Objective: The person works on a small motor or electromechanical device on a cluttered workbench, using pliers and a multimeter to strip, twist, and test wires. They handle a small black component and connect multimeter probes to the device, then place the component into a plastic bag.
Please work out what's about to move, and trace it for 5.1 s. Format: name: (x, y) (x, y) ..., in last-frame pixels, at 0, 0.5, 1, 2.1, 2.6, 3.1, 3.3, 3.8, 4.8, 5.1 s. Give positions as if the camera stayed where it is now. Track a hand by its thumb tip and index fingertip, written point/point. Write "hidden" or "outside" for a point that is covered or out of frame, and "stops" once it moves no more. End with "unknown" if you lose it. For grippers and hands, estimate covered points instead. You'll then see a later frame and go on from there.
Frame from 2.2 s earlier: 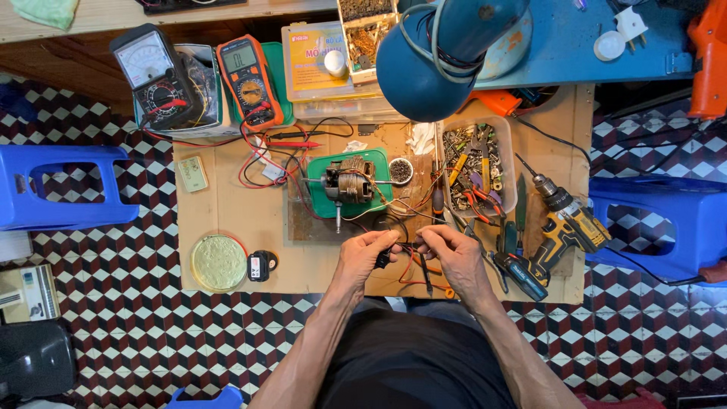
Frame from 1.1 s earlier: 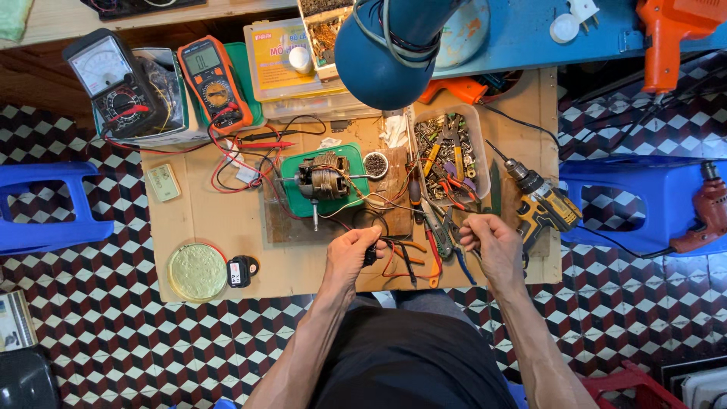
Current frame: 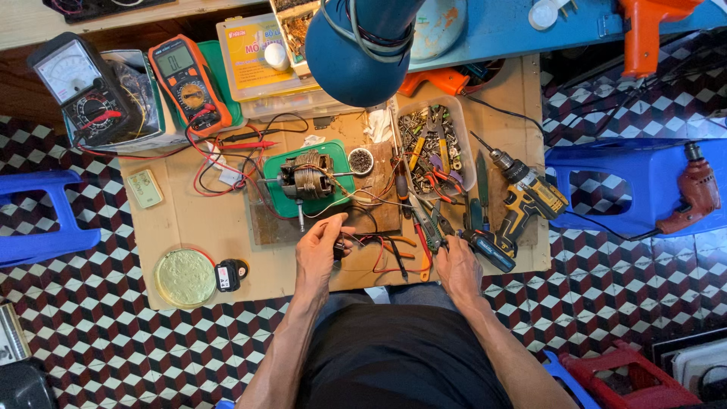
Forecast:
small black capacitor with short leads: (338, 249) (309, 242) (309, 241) (315, 257) hidden hidden hidden hidden hidden (176, 179)
left hand: (335, 219)/(346, 215) (298, 214)/(310, 205) (297, 214)/(307, 208) (299, 234)/(307, 223) (216, 205)/(222, 205) (218, 151)/(223, 149) (202, 155)/(195, 146) (214, 144)/(204, 133) (201, 149)/(203, 155) (180, 139)/(189, 150)
right hand: (443, 252)/(446, 247) (412, 252)/(413, 242) (428, 209)/(435, 218) (436, 150)/(446, 142) (435, 149)/(451, 136) (208, 108)/(211, 102) (178, 94)/(185, 81) (186, 94)/(196, 93) (183, 94)/(192, 86) (173, 156)/(188, 183)

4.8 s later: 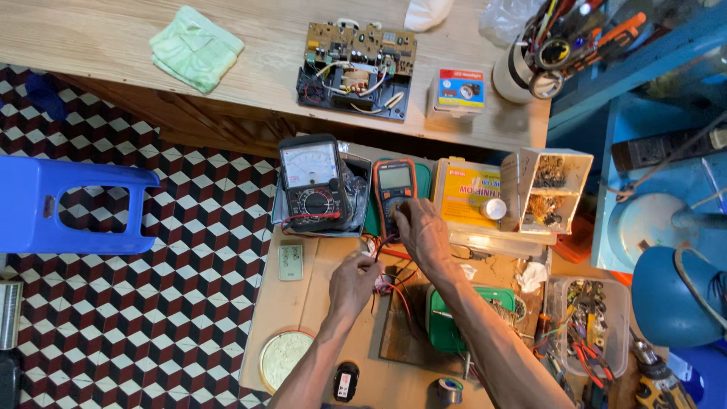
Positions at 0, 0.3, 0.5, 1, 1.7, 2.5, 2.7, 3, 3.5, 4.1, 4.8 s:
small black capacitor with short leads: hidden (358, 289) (352, 273) (341, 259) hidden hidden hidden hidden (551, 386) outside hidden
red multimeter probe: (541, 405) (541, 405) (541, 405) outside (627, 385) (492, 322) (496, 330) (511, 334) (534, 339) (554, 328) (563, 322)
black multimeter probe: outside outside outside hidden hidden (516, 324) (518, 326) (530, 335) (550, 349) (573, 336) (580, 327)
left hand: (381, 261)/(373, 262) (373, 252)/(377, 264) (367, 240)/(369, 252) (353, 230)/(354, 235) (377, 273)/(354, 249) outside outside outside (533, 350)/(550, 340) outside/(593, 399) outside/(591, 396)
right hand: (397, 215)/(406, 210) (396, 288)/(384, 307) (415, 382)/(423, 397) outside outside outside outside (637, 397)/(605, 386) outside/(588, 404) (616, 408)/(601, 400) (631, 397)/(614, 406)

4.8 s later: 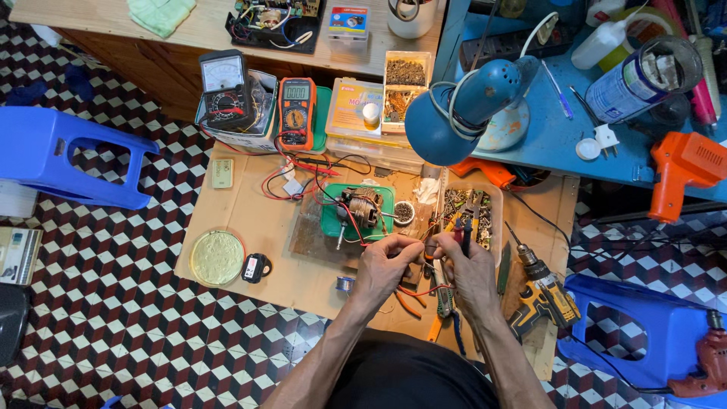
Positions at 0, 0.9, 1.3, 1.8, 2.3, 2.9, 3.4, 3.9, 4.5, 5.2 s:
red multimeter probe: (458, 235) (418, 247) (415, 245) (421, 251) (402, 245) (397, 247) (392, 241) (390, 242) (391, 249) (393, 252)
black multimeter probe: (467, 235) (429, 250) (440, 252) (397, 274) (428, 246) (426, 282) (407, 279) (406, 277) (412, 272) (416, 271)
left hand: (418, 248)/(420, 247) (399, 239)/(405, 239) (395, 230)/(396, 231) (388, 227)/(393, 235) (392, 231)/(391, 232) (378, 225)/(377, 227) (374, 224)/(374, 226) (375, 227)/(375, 230) (371, 230)/(372, 232) (376, 233)/(377, 234)
right hand: (441, 238)/(436, 254) (422, 258)/(419, 262) (428, 251)/(427, 239) (385, 275)/(388, 258) (410, 247)/(414, 254) (424, 257)/(409, 251) (411, 261)/(398, 247) (409, 260)/(395, 246) (413, 256)/(403, 244) (416, 258)/(406, 245)

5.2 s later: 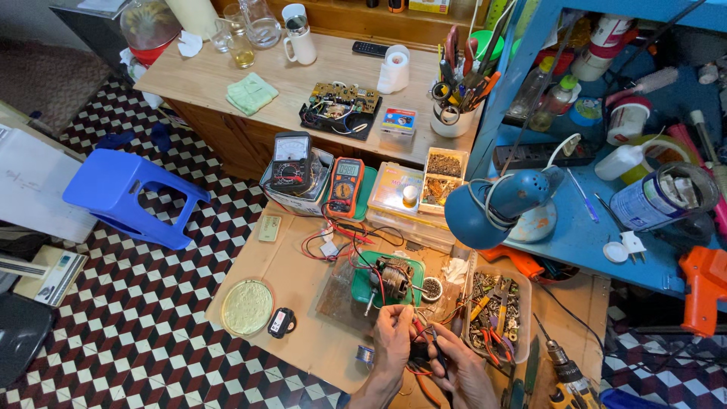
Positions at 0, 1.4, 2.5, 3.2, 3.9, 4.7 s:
small black capacitor with short leads: (418, 351) (303, 311) hidden (305, 266) (305, 266) hidden
black analog multimeter: (290, 161) (290, 161) (290, 161) (292, 159) (271, 176) (283, 247)
red multimeter probe: (421, 331) (323, 289) (329, 261) (338, 298) (331, 319) (317, 333)
black multimeter probe: (442, 356) (330, 309) (338, 280) (343, 301) (339, 316) (318, 340)
left hand: (408, 308)/(407, 309) (320, 264)/(323, 270) (330, 245)/(330, 249) (313, 185)/(292, 167) (286, 205)/(259, 168) (295, 239)/(281, 218)
right hand: (444, 341)/(434, 326) (338, 298)/(341, 289) (342, 261)/(332, 270) (332, 299)/(334, 316) (326, 312)/(328, 331) (324, 301)/(329, 283)

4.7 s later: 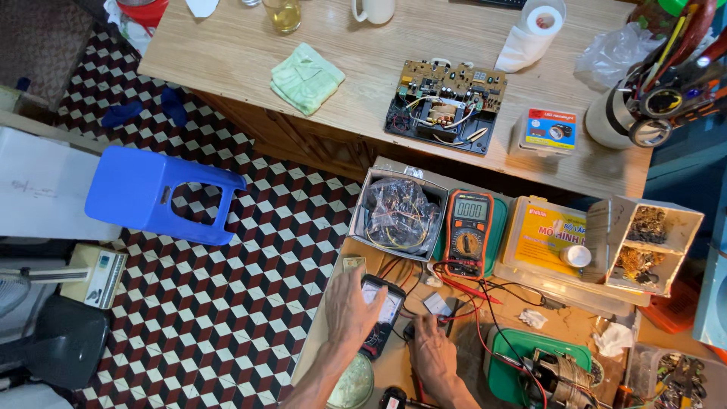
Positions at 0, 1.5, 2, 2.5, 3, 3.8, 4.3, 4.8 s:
black analog multimeter: (378, 315) (358, 305) stops
grey rectangular storage box: (399, 216) (388, 207) (393, 203) (394, 209) (391, 209) (389, 209) (390, 204) (390, 204)
left hand: (385, 292)/(362, 262) (364, 243)/(363, 236) (357, 190)/(360, 179) (361, 226)/(355, 203) (381, 225)/(372, 225) (377, 232)/(359, 200) (375, 219)/(374, 184) (391, 206)/(379, 200)
right hand: (416, 345)/(419, 320) (430, 203)/(433, 187) (395, 234)/(401, 216) (417, 230)/(418, 227) (398, 244)/(399, 224) (449, 203)/(445, 205) (406, 241)/(422, 210) (416, 217)/(423, 206)

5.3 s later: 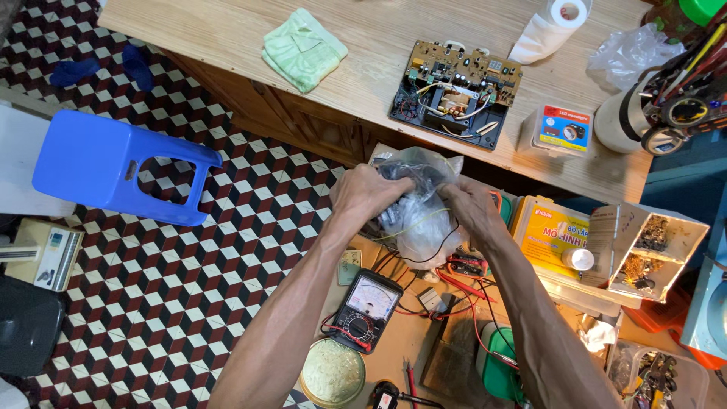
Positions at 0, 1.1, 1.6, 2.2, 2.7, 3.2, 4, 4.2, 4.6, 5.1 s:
black capacitor with long wires: hidden hidden (362, 234) (376, 222) (459, 258) (472, 328) (504, 404) outside outside outside
clear plastic bag of components: (418, 208) (412, 207) (404, 214) (394, 203) (409, 214) (409, 232) stops
left hand: (409, 189)/(384, 193) (350, 189)/(350, 180) (361, 192)/(363, 202) (355, 191)/(365, 199) (366, 185)/(371, 172) (444, 319)/(451, 305) outside/(505, 397) outside/(513, 401) outside outside/(431, 398)
right hand: (442, 189)/(439, 198) (478, 191)/(477, 194) (426, 191)/(420, 185) (403, 220)/(400, 209) (468, 264)/(465, 256) (494, 330)/(473, 323) (534, 402)/(509, 390) outside/(492, 395) (481, 396)/(476, 397) (476, 386)/(468, 379)

